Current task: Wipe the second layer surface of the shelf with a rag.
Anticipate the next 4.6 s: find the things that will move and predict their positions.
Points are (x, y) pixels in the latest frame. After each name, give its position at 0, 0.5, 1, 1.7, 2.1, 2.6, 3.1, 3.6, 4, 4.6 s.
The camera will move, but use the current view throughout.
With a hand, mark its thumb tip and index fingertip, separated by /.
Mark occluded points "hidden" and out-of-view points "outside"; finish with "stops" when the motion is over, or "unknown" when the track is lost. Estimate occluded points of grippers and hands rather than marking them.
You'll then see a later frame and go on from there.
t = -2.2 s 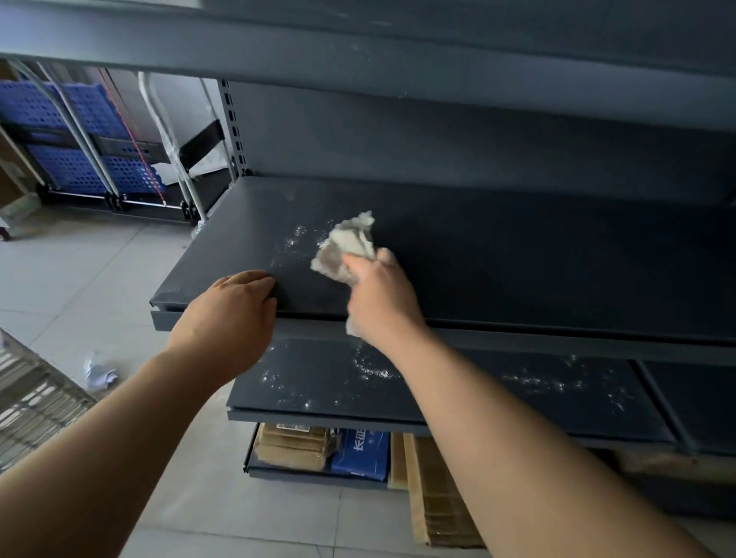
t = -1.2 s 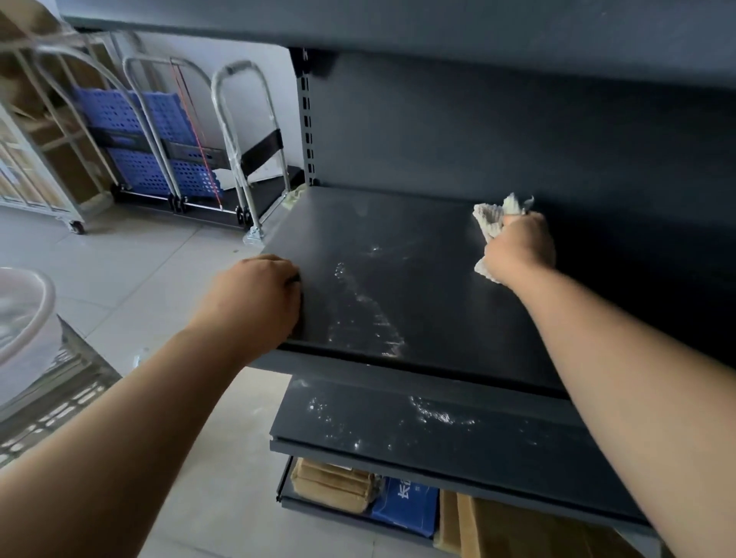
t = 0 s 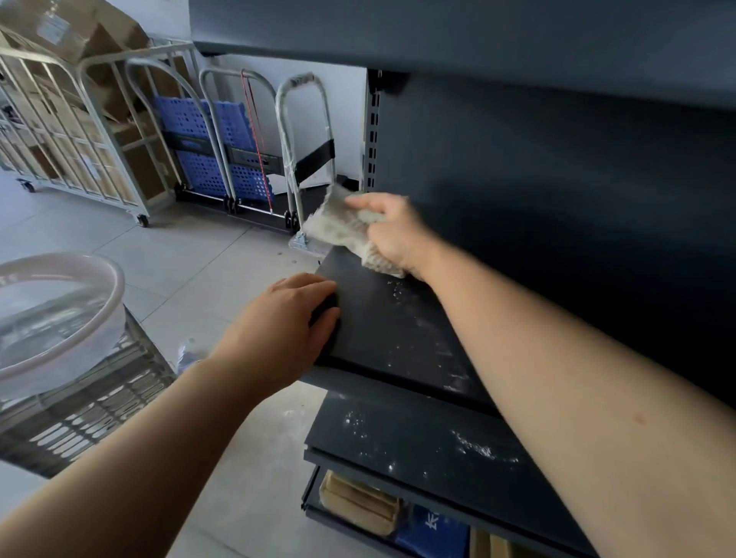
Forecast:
white textured rag: (345, 225) (363, 270) (434, 298) (446, 303) (460, 270) (301, 308) (396, 343) (271, 288) (402, 369) (412, 220)
left hand: (334, 309)/(337, 295) (301, 351)/(298, 355) (272, 378)/(301, 322) (275, 386)/(312, 341) (261, 384)/(294, 321) (259, 399)/(291, 319) (251, 400)/(290, 315) (255, 428)/(264, 343) (308, 458)/(303, 363) (362, 366)/(327, 317)
right hand: (378, 236)/(348, 205) (396, 290)/(374, 245) (456, 354)/(438, 282) (454, 329)/(452, 311) (480, 299)/(466, 268) (339, 303)/(294, 280) (405, 377)/(382, 358) (270, 289)/(250, 280) (411, 377)/(387, 377) (426, 227)/(416, 218)

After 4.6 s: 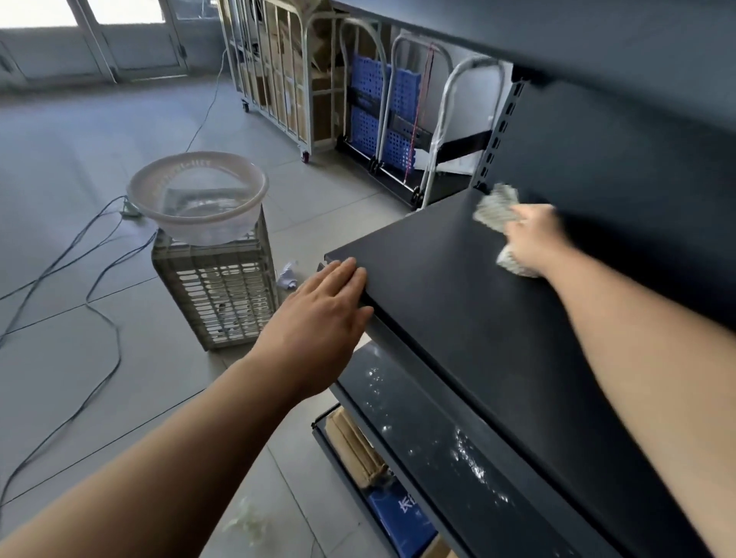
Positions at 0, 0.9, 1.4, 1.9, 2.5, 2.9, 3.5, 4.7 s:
white textured rag: (501, 216) outside outside (664, 317) (595, 258) outside outside outside
left hand: (372, 303)/(366, 256) (460, 393)/(462, 332) (569, 435)/(555, 374) (501, 342)/(505, 316) (505, 326)/(520, 303) (690, 484)/(700, 442) outside (525, 419)/(521, 376)
right hand: (511, 228)/(508, 217) (719, 515)/outside outside (635, 362)/(660, 316) (575, 289)/(581, 259) outside outside outside

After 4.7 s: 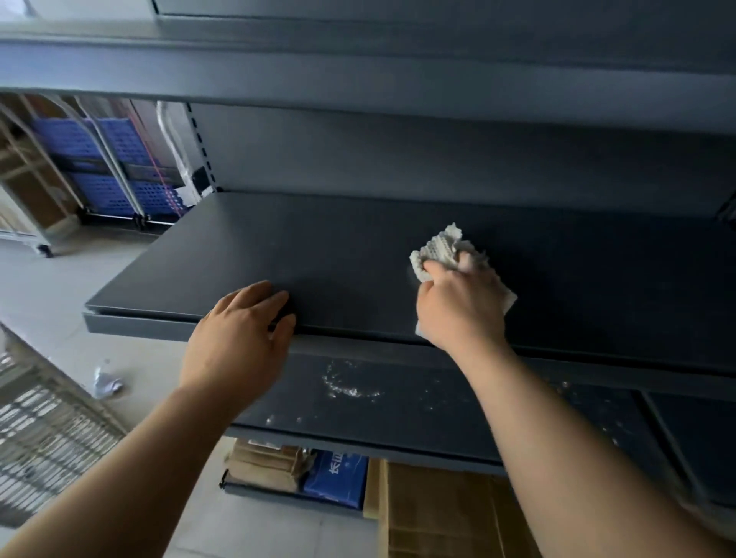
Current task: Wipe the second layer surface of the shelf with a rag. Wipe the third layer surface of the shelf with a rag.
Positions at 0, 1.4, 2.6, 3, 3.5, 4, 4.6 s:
white textured rag: (445, 254) (572, 295) outside outside (626, 423) (555, 388) (506, 376)
left hand: (291, 312)/(286, 293) (502, 370)/(480, 327) (686, 441)/(678, 372) (595, 472)/(583, 426) (477, 433)/(465, 408) (467, 427)/(464, 414) (475, 431)/(465, 418)
right hand: (433, 279)/(426, 266) (578, 315)/(552, 313) outside outside (622, 439)/(622, 421) (568, 399)/(563, 382) (522, 387)/(506, 361)

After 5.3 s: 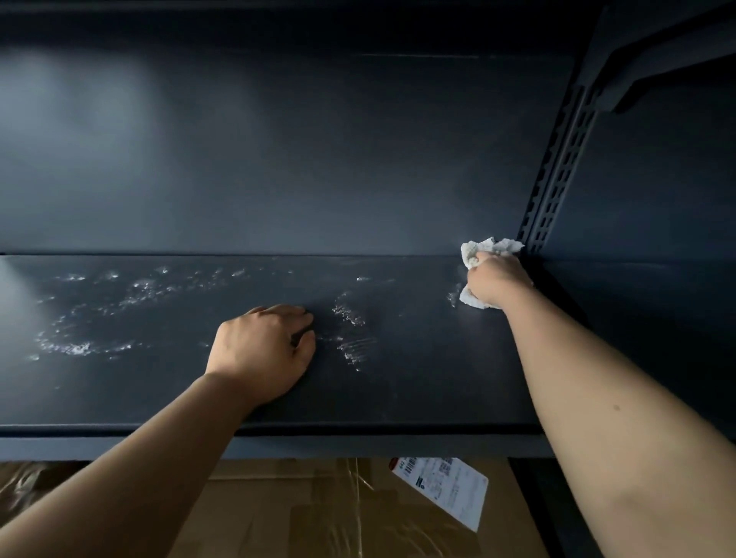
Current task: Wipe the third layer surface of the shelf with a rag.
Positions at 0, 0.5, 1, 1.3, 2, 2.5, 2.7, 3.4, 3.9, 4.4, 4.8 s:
white textured rag: (483, 258) (457, 255) (397, 287) (499, 276) (370, 267) (376, 302) (277, 320) (304, 319) (283, 310) (381, 289) (246, 276)
left hand: (314, 325)/(318, 308) (307, 327)/(313, 307) (304, 327)/(303, 318) (310, 320)/(311, 304) (307, 318)/(311, 302) (224, 348)/(229, 349) (188, 374)/(191, 362) (182, 381)/(186, 349) (148, 355)/(157, 336) (148, 342)/(160, 321) (138, 342)/(158, 321)
right hand: (481, 295)/(470, 274) (469, 264)/(457, 243) (418, 300)/(400, 270) (500, 288)/(509, 277) (393, 272)/(367, 251) (378, 346)/(353, 296) (307, 338)/(288, 310) (337, 335)/(322, 302) (301, 320)/(299, 295) (398, 298)/(391, 271) (271, 284)/(257, 260)

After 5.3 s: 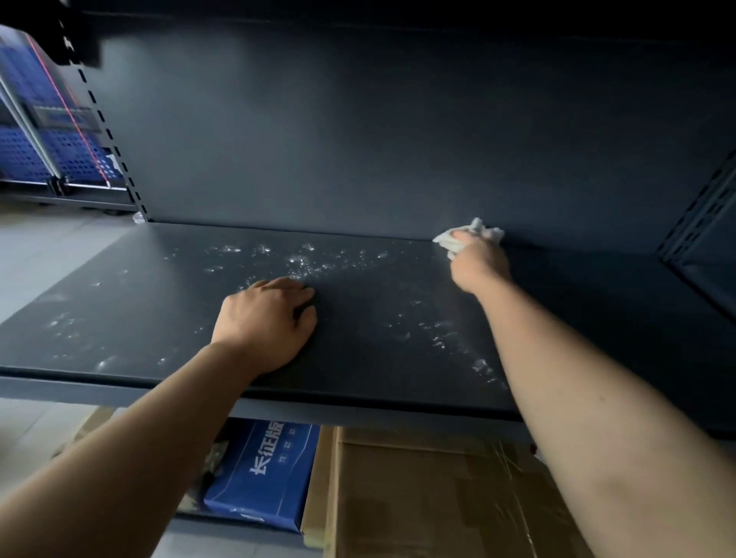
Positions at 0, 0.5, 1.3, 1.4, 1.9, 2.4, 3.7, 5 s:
white textured rag: (466, 237) (487, 248) (532, 304) (477, 298) (551, 325) (389, 278) (302, 234) (330, 283)
left hand: (314, 301)/(317, 283) (309, 303)/(313, 290) (305, 304)/(309, 300) (305, 307)/(305, 307) (231, 339)/(239, 321) (205, 342)/(207, 313) (181, 335)/(194, 314) (51, 343)/(59, 315)
right hand: (460, 256)/(448, 236) (487, 252)/(479, 235) (548, 344)/(535, 311) (487, 336)/(473, 299) (557, 359)/(552, 326) (391, 300)/(392, 265) (318, 251)/(306, 222) (331, 305)/(342, 269)

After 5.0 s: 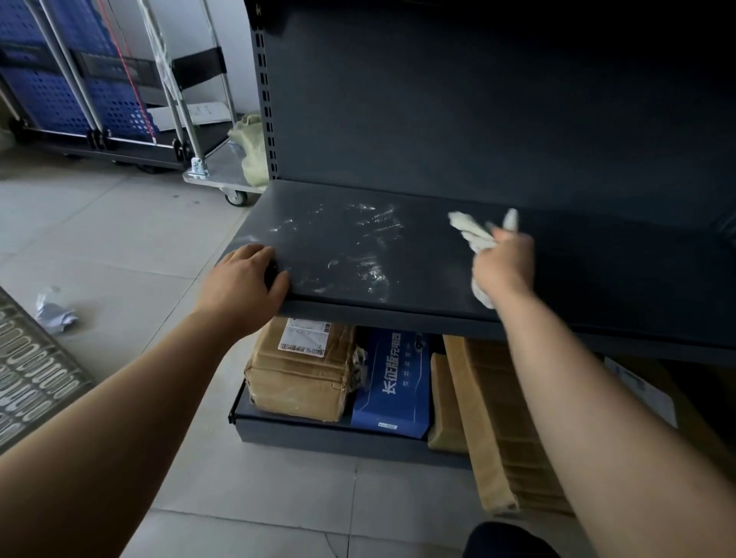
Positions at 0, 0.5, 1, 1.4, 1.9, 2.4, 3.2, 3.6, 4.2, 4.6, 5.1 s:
white textured rag: (482, 238) (433, 217) (453, 212) (463, 211) (301, 197) (344, 211) (291, 239) (323, 240) (321, 241) (275, 260) (325, 189)
left hand: (286, 273)/(274, 253) (326, 252)/(315, 250) (321, 245)/(319, 231) (275, 247)/(278, 241) (262, 244)/(268, 251) (255, 243)/(259, 250) (226, 290)/(237, 282) (191, 298)/(218, 283) (184, 295)/(221, 276) (190, 291)/(219, 282) (206, 278)/(229, 276)
right hand: (488, 255)/(489, 228) (450, 227)/(442, 204) (447, 229)/(443, 211) (447, 217)/(452, 213) (324, 208)/(299, 189) (363, 234)/(337, 208) (309, 261)/(294, 236) (329, 266)/(318, 242) (338, 252)/(318, 234) (312, 263)/(273, 270) (330, 197)/(320, 185)

